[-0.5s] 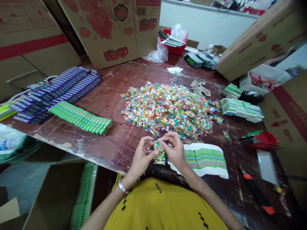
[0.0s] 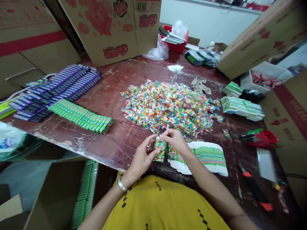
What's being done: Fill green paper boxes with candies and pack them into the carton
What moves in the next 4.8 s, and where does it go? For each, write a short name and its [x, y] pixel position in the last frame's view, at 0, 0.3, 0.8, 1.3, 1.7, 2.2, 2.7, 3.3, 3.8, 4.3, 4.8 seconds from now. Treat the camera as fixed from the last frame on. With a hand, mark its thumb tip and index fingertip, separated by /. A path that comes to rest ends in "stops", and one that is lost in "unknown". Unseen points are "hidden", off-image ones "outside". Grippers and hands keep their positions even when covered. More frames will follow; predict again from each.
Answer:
green paper candy box: [160, 150] [159, 151] [155, 145] [111, 123] [112, 126] stops
green paper candy box: hidden hidden hidden hidden [173, 152] [171, 151] [163, 153] [160, 144] [160, 150] [159, 151] [152, 150]
left hand: [159, 151]/[157, 137] [158, 150]/[157, 138] [154, 144]/[150, 138] [114, 125]/[106, 121] [174, 160]/[169, 143] [170, 154]/[166, 153] [164, 159]/[168, 149] [159, 146]/[154, 133] [159, 148]/[154, 139] [158, 151]/[156, 138] [151, 146]/[148, 141]
right hand: [160, 137]/[162, 139] [161, 138]/[162, 142] [153, 156]/[154, 134] [175, 142]/[175, 132] [176, 145]/[175, 138] [180, 139]/[179, 141] [167, 157]/[167, 150] [165, 145]/[165, 134] [164, 140]/[166, 138] [161, 139]/[163, 141] [171, 137]/[170, 134]

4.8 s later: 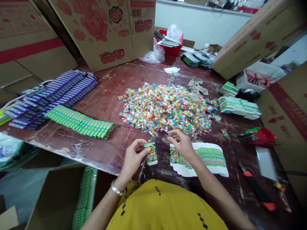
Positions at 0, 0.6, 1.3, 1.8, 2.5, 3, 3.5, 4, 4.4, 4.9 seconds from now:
green paper candy box: [151, 153] [150, 146] [158, 148] [156, 144] [157, 153] [156, 153] [151, 149] [111, 128] [113, 132] [113, 132]
wrapped colorful candy: hidden [169, 132] [160, 139] hidden hidden hidden hidden hidden hidden hidden
left hand: [150, 149]/[147, 145] [149, 153]/[148, 149] [157, 155]/[156, 150] [156, 151]/[149, 135] [157, 151]/[151, 142] [156, 151]/[153, 141] [150, 147]/[148, 144] [112, 131]/[106, 127] [173, 162]/[169, 145] [171, 156]/[167, 156]
right hand: [170, 139]/[169, 137] [173, 133]/[170, 132] [161, 134]/[162, 136] [160, 141]/[157, 134] [157, 144]/[160, 143] [158, 146]/[158, 143] [152, 163]/[152, 136] [176, 144]/[174, 134] [179, 145]/[176, 141] [180, 142]/[179, 143]

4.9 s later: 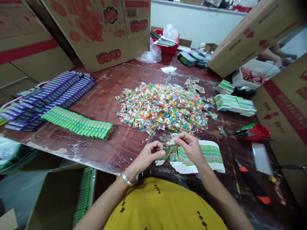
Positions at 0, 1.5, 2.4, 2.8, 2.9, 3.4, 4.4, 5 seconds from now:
green paper candy box: [167, 151] [157, 152] [153, 153] [153, 156] [151, 153] [134, 142] [149, 144] [152, 148]
left hand: [167, 154]/[163, 153] [157, 151]/[155, 143] [153, 151]/[153, 141] [154, 154]/[153, 144] [151, 150]/[149, 142] [135, 146]/[130, 139] [148, 148]/[145, 136] [152, 150]/[151, 141]
right hand: [176, 140]/[176, 141] [160, 144]/[160, 145] [157, 145]/[157, 145] [156, 146]/[156, 146] [154, 158]/[152, 143] [151, 134]/[153, 133] [153, 140]/[151, 135] [154, 141]/[153, 142]

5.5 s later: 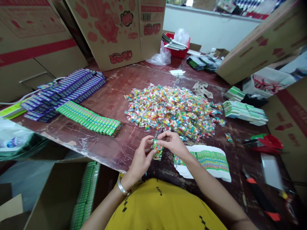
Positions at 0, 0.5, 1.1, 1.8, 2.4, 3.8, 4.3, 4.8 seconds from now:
green paper candy box: [157, 149] [155, 147] [126, 130] [120, 130] stops
green paper candy box: hidden hidden hidden [177, 155] [171, 155] [162, 156] [162, 155] [159, 156]
left hand: [156, 150]/[154, 138] [154, 146]/[152, 137] [130, 133]/[128, 131] [177, 165]/[172, 148] unknown
right hand: [157, 142]/[159, 140] [156, 162]/[154, 136] [158, 152]/[160, 129] [182, 147]/[180, 143] [182, 142]/[179, 141] [166, 146]/[167, 145] [163, 143]/[165, 146] [163, 146]/[163, 147]

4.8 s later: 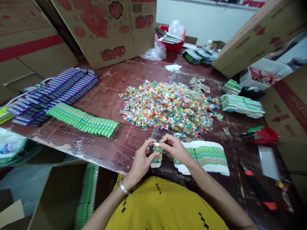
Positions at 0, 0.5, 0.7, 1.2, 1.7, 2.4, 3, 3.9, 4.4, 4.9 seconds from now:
green paper candy box: [157, 155] [156, 157] [155, 153] [153, 147] [161, 145] [159, 144] [159, 146] [158, 152] [149, 146] [116, 128]
wrapped colorful candy: hidden hidden hidden [178, 133] [163, 134] hidden hidden hidden hidden hidden
left hand: [158, 153]/[157, 143] [159, 156]/[158, 145] [156, 149]/[152, 143] [150, 148]/[148, 142] [159, 152]/[156, 147] [156, 151]/[154, 137] [159, 153]/[157, 139] [157, 153]/[155, 139] [150, 144]/[147, 139] [120, 130]/[112, 125]
right hand: [160, 145]/[160, 146] [160, 146]/[162, 149] [158, 158]/[156, 142] [179, 135]/[178, 135] [168, 134]/[166, 135] [163, 141]/[160, 136] [162, 143]/[160, 139] [159, 140]/[161, 142] [150, 156]/[150, 135] [173, 141]/[172, 130]

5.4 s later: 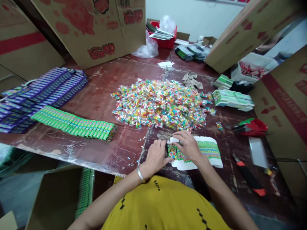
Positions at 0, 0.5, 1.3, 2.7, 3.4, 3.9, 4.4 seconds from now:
green paper candy box: [171, 151] [163, 154] [156, 145] [155, 154] [151, 154] [149, 145] [157, 143]
wrapped colorful candy: hidden hidden hidden hidden hidden [166, 119] [162, 124]
left hand: [175, 160]/[168, 145] [161, 154]/[166, 151] [156, 147]/[156, 144] [155, 153]/[152, 139] [151, 150]/[146, 144] [148, 148]/[148, 146] [156, 147]/[156, 142]
right hand: [175, 142]/[172, 138] [172, 138]/[171, 139] [160, 148]/[161, 137] [155, 139]/[158, 142] [156, 161]/[154, 136] [168, 121]/[165, 119] [167, 123]/[168, 124]

